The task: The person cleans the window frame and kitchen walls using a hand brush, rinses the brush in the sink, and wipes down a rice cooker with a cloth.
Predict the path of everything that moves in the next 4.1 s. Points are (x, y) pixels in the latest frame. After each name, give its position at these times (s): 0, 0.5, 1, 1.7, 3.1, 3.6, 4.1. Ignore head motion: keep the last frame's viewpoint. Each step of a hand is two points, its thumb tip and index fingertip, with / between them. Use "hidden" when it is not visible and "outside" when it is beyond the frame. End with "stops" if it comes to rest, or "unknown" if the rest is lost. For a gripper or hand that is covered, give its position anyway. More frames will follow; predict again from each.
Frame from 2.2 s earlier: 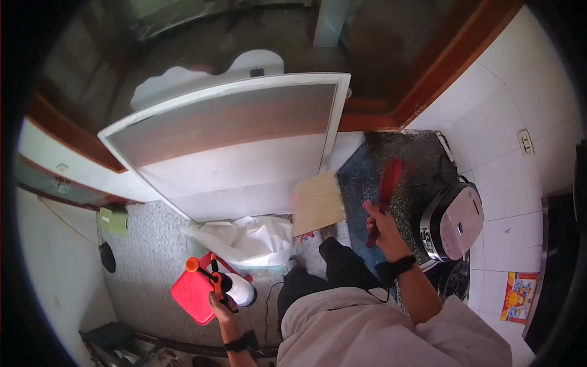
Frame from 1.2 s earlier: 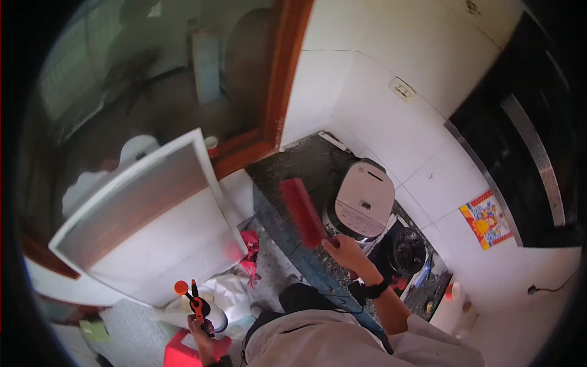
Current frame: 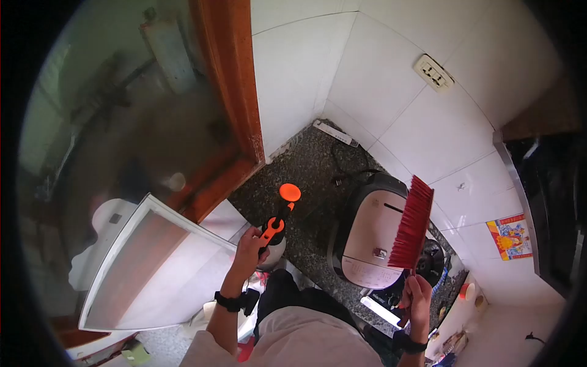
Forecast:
white pump spray bottle with orange top: (272, 239) (247, 199) (248, 206) (257, 257) (262, 204) stops
red hand brush: (411, 234) (384, 234) (354, 222) (425, 316) (418, 331) stops
left hand: (262, 239)/(260, 239) (236, 211)/(237, 209) (241, 212)/(240, 224) (233, 251)/(238, 264) (242, 208)/(249, 217) stops
right hand: (412, 277)/(408, 287) (381, 280)/(379, 287) (358, 268)/(357, 275) (411, 344)/(404, 348) (397, 294)/(397, 291) (384, 318)/(384, 317) (373, 348)/(369, 348)

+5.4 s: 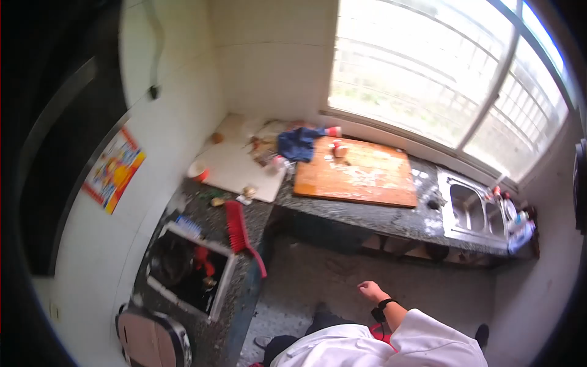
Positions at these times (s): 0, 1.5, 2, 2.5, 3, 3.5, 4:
small gray cloth: hidden (446, 199) (461, 202) (475, 204) (413, 229) (236, 264) (115, 323)
left hand: (251, 361)/(257, 366) (325, 289)/(328, 294) unknown
right hand: (359, 289)/(357, 286) (447, 200)/(447, 196) unknown

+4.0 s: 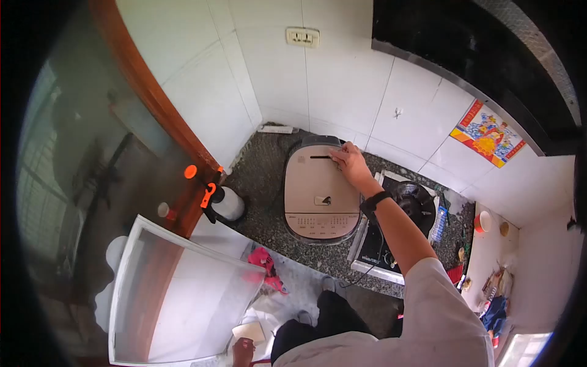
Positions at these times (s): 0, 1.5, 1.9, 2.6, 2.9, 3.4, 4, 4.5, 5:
small gray cloth: (342, 150) hidden hidden (313, 225) (335, 162) (354, 162) (319, 135) (342, 137) (355, 153)
left hand: (250, 341)/(252, 342) (219, 297)/(222, 298) (219, 300)/(221, 301) (227, 287)/(229, 287) (247, 244)/(245, 237) (269, 220)/(266, 212) (308, 200)/(300, 178) (311, 201)/(308, 183) (313, 201)/(313, 183)
right hand: (339, 163)/(335, 154) (275, 195)/(276, 192) (280, 234)/(282, 233) (322, 229)/(305, 224) (339, 174)/(331, 165) (346, 178)/(343, 170) (323, 140)/(314, 135) (342, 138)/(338, 134) (355, 160)/(351, 153)

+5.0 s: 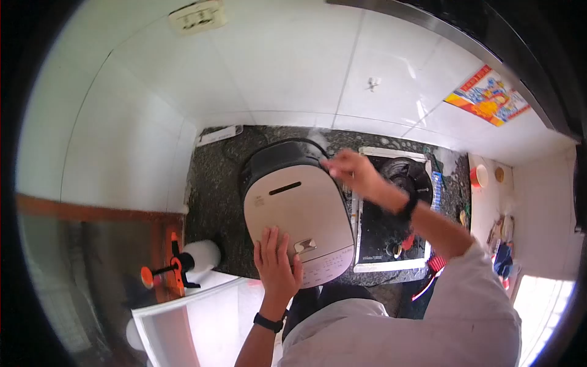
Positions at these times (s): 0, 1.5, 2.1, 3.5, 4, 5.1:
small gray cloth: (328, 166) (348, 202) (353, 197) (347, 230) (338, 247) (349, 196)
pink and black rice cooker: (295, 216) (295, 216) (295, 216) (295, 216) (295, 216) (263, 205)
left hand: (295, 257)/(286, 236) (286, 245)/(282, 225) (284, 242)/(283, 221) (285, 242)/(282, 221) (286, 246)/(283, 224) (242, 203)/(235, 201)
right hand: (330, 177)/(323, 167) (346, 209)/(347, 199) (348, 208)/(351, 195) (342, 239)/(344, 237) (329, 262)/(335, 261) (344, 223)/(350, 202)

